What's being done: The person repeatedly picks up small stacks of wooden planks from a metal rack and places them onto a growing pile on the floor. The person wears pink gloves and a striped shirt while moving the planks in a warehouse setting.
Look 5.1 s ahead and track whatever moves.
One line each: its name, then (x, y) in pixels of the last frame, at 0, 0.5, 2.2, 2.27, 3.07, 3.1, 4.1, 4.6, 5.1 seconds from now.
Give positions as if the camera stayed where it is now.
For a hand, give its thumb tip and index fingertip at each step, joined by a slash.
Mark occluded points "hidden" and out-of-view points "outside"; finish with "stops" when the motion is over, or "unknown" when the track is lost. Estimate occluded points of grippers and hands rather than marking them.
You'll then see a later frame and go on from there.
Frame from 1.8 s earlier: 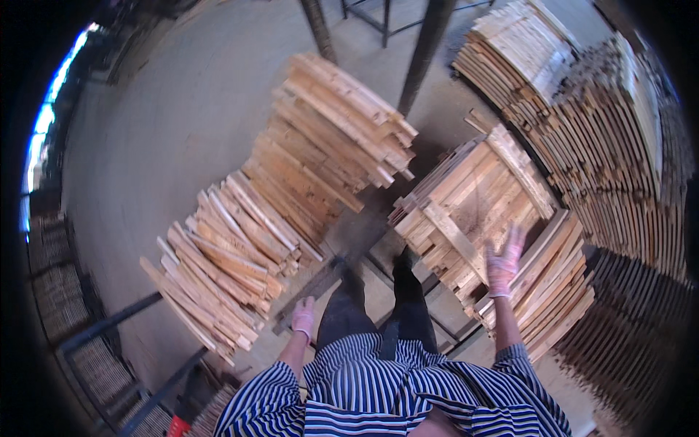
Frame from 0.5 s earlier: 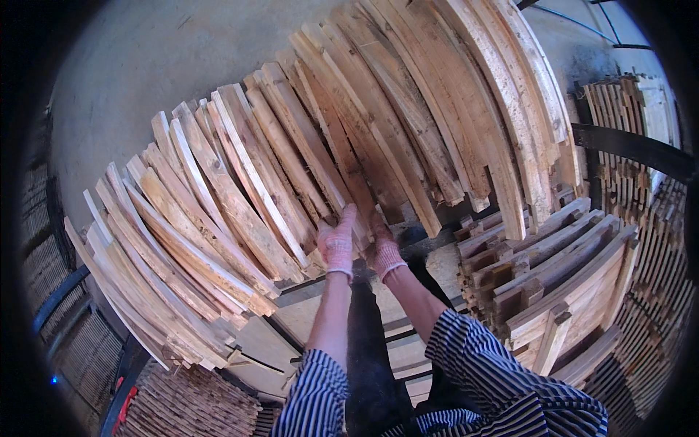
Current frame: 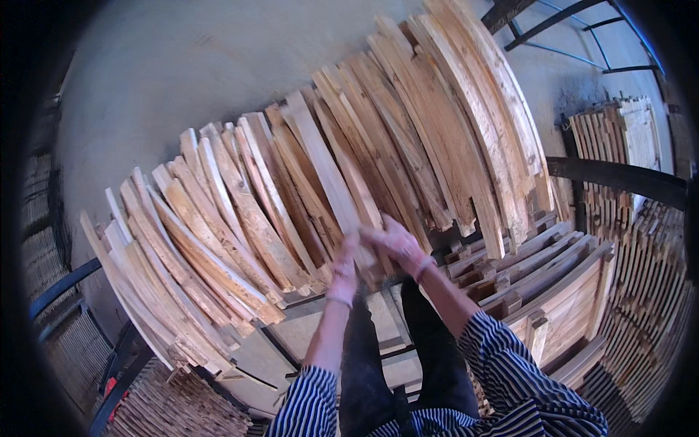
wide pale wooden plank: (325, 180) (381, 311) (612, 328) (601, 315) (580, 312) (580, 312) (582, 296) (582, 296) (587, 294)
small bunch of wooden planks: (341, 180) (401, 296) (598, 361) (589, 353) (570, 344) (570, 345) (566, 351) (579, 347) (576, 316)
left hand: (349, 247)/(356, 238) (407, 354)/(423, 336) (596, 336)/(594, 303) (582, 327)/(582, 288) (565, 319)/(566, 279) (565, 318)/(566, 279) (569, 295)/(571, 258) (567, 298)/(569, 261) (584, 290)/(571, 258)
right hand: (362, 234)/(373, 225) (411, 342)/(405, 308) (596, 363)/(592, 357) (581, 359)/(578, 360) (553, 345)/(563, 355) (554, 346)/(564, 355) (568, 351)/(565, 349) (563, 349)/(577, 346) (564, 326)/(579, 322)

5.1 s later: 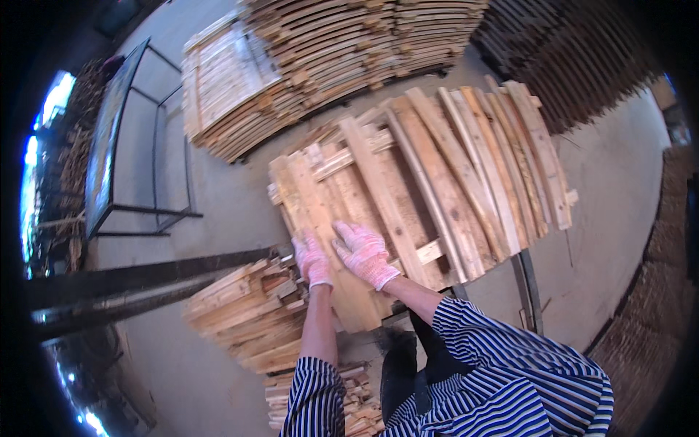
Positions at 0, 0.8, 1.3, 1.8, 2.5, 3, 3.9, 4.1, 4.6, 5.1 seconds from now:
pinkish wooden plank: (462, 172) (452, 153) (340, 229) stops
brown knotty wooden plank: hidden hidden hidden (384, 194) (392, 184) (361, 218) (356, 225) stops
pale curved wooden plank: hidden hidden hidden (417, 188) (417, 188) (417, 188) (378, 212) (371, 218) stops
mottled wooden plank: hidden hidden hidden hidden hidden hidden (452, 181) (451, 168) (455, 160) (385, 214)
right hand: (342, 244)/(342, 213) (456, 190)/(455, 158) (375, 225)/(383, 191) (392, 214)/(385, 186) (396, 213)/(396, 182) (371, 226)/(374, 200) (381, 215)/(386, 201) (441, 185)/(438, 159) (457, 181)/(455, 153) (447, 176)/(448, 155)

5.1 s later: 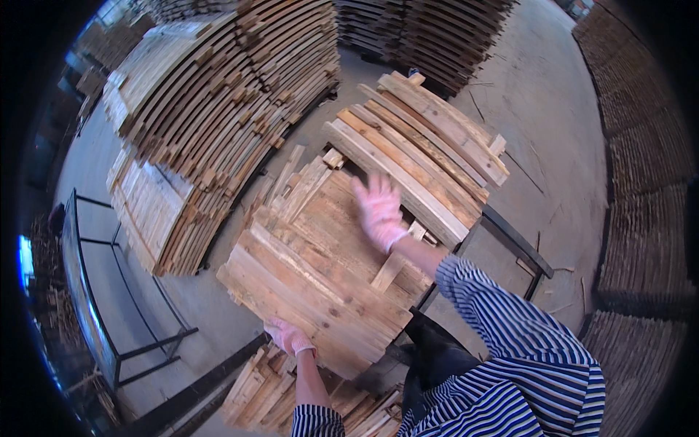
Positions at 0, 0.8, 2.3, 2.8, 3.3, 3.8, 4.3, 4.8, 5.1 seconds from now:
pair of curved wooden planks: (395, 184) (359, 195) (351, 245) (351, 243) (333, 256) (343, 253) stops
orange-tinted wooden plank: hidden hidden (431, 147) (431, 147) (431, 147) (432, 151) (423, 138) (440, 136) (365, 191)
left hand: (272, 316)/(266, 323) (269, 318)/(265, 324) (275, 315)/(269, 323) (267, 316)/(282, 310) (266, 318)/(269, 315) (328, 238)/(291, 232) (323, 235)/(288, 234) (326, 231)/(293, 230) (320, 235)/(290, 233)
right hand: (368, 205)/(359, 185) (374, 223)/(360, 197) (344, 244)/(354, 218) (347, 241)/(356, 223) (335, 252)/(346, 225) (433, 159)/(428, 142) (436, 159)/(423, 136) (440, 146)/(429, 129) (373, 211)/(364, 185)

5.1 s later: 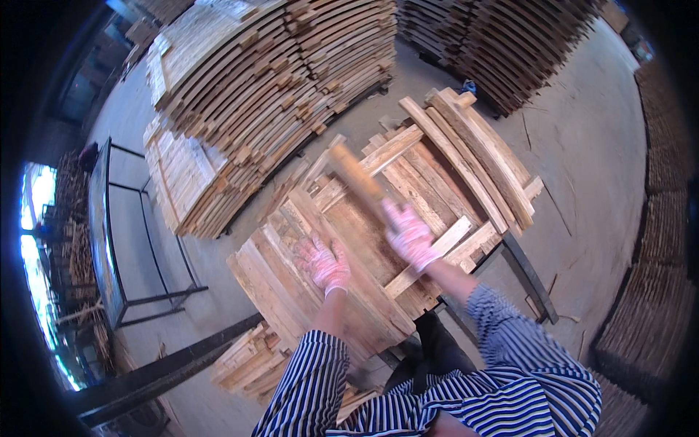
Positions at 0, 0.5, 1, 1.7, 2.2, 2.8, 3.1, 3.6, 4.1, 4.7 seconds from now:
orange-tinted wooden plank: (384, 208) (361, 249) (361, 249) (361, 249) (361, 249) (361, 249) (361, 249) (361, 249) (361, 249) hidden
light tan wooden plank: (457, 164) (467, 156) (455, 166) (392, 206) (371, 239) (371, 239) (371, 239) (371, 239) (371, 239) hidden
pair of narrow pale planks: hidden (483, 159) (483, 159) (483, 159) (471, 161) (445, 169) (382, 232) (385, 232) (385, 232) hidden
curved tan wooden plank: hidden (491, 149) (491, 149) (491, 149) (491, 149) (491, 149) (491, 149) (433, 179) (415, 217) hidden
left hand: (334, 243)/(306, 234) (338, 247)/(314, 237) (329, 250)/(306, 239) (332, 246)/(308, 235) (330, 250)/(306, 239) (332, 250)/(308, 240) (332, 252)/(309, 242) (336, 249)/(313, 239) (345, 233)/(320, 225) (392, 412)/(392, 415)
right hand: (387, 232)/(383, 204) (459, 170)/(458, 149) (461, 185)/(454, 165) (401, 239)/(396, 211) (457, 164)/(469, 143) (445, 198)/(446, 170) (399, 228)/(398, 204) (436, 188)/(439, 161) (404, 210)/(405, 190) (394, 397)/(379, 392)

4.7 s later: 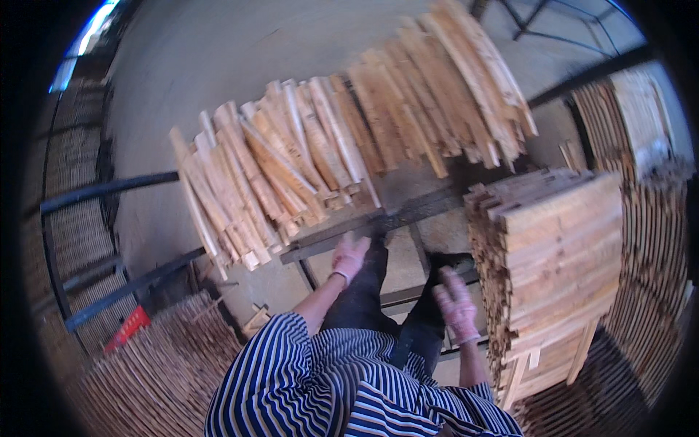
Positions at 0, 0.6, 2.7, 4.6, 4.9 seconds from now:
bundle of tan wooden planks: hidden hidden (285, 147) (317, 209) (327, 206)
bundle of pale wooden planks: hidden hidden (264, 188) (285, 190) (300, 192)
left hand: (369, 241)/(353, 230) (245, 240)/(237, 246) (286, 229)/(282, 225) (287, 201)/(294, 205) (298, 204)/(325, 200)
right hand: (445, 292)/(454, 271) (356, 253)/(360, 237) (316, 165)/(317, 150) (306, 234)/(318, 220) (328, 240)/(348, 209)

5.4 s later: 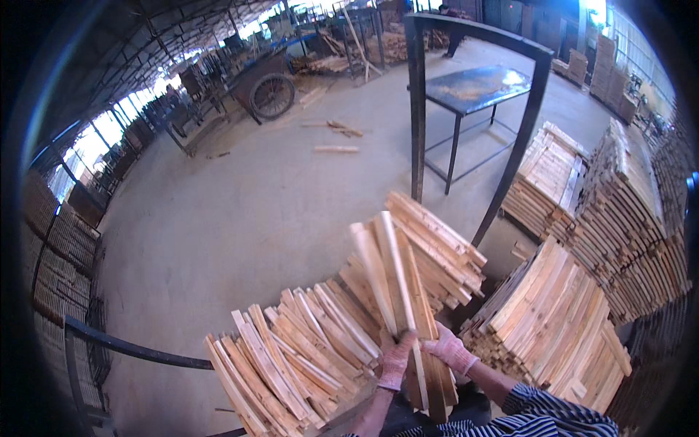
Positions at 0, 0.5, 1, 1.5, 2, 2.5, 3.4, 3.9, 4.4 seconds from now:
bundle of tan wooden planks: (424, 317) (573, 260) (606, 283) (618, 310) (609, 381) (620, 364) (607, 356) (613, 357) (613, 357)
bundle of pale wooden planks: (388, 306) (544, 238) (581, 246) (588, 286) (580, 327) (575, 322) (577, 326) (591, 332) (589, 346)
left hand: (414, 333)/(396, 319) (551, 293)/(528, 254) (574, 307)/(573, 281) (581, 307)/(580, 303) (589, 327)/(579, 323) (587, 320)/(576, 318) (587, 323)/(575, 324) (595, 321)/(582, 333) (595, 342)/(584, 348)
right hand: (417, 346)/(422, 326) (531, 314)/(547, 282) (559, 321)/(583, 290) (583, 327)/(588, 318) (599, 381)/(601, 385) (599, 363)/(607, 358) (585, 358)/(592, 354) (591, 342)/(598, 338) (585, 362)/(595, 358)

